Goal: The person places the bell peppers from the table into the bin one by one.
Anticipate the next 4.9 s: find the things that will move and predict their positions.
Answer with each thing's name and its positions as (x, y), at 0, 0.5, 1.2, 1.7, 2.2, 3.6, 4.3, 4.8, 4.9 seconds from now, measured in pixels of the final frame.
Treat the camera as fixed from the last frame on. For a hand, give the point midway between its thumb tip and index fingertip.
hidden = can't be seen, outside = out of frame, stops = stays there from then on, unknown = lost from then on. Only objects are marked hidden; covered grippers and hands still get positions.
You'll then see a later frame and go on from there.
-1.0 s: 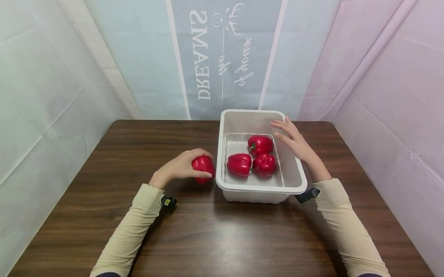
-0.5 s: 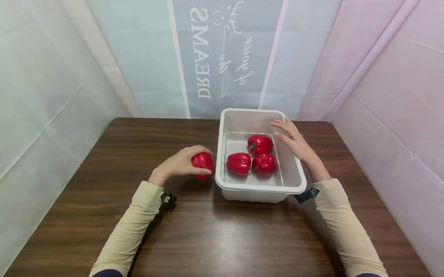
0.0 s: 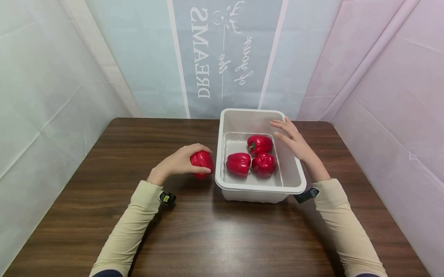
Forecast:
red bell pepper: (201, 164) (201, 161) (201, 158) (201, 156) (202, 155) (203, 151) (201, 148) stops
left hand: (212, 163) (212, 160) (212, 156) (212, 155) (213, 154) (214, 149) (213, 146) stops

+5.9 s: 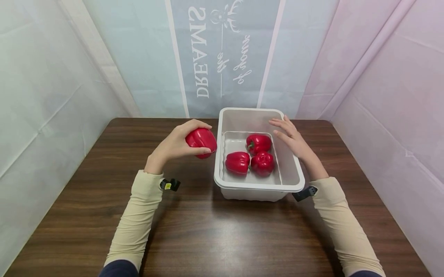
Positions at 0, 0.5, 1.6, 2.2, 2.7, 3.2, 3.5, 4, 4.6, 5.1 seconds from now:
red bell pepper: (201, 142) (202, 139) (207, 139) (210, 138) (213, 138) (217, 139) (220, 140) (223, 141) (226, 142) (227, 142)
left hand: (212, 140) (213, 136) (218, 137) (221, 136) (224, 136) (228, 137) (230, 138) (234, 140) (238, 141) (239, 141)

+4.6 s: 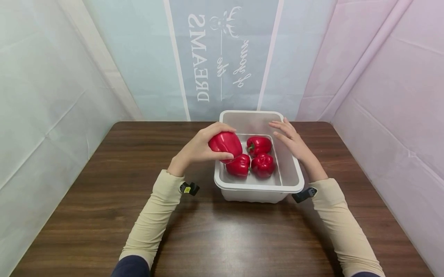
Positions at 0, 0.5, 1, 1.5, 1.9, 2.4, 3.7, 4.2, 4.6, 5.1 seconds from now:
red bell pepper: (225, 146) (226, 146) (229, 146) (229, 148) (231, 149) (232, 152) (234, 156) (236, 159) (237, 177) (237, 177)
left hand: (237, 145) (239, 145) (241, 146) (241, 147) (243, 148) (244, 151) (246, 155) stops

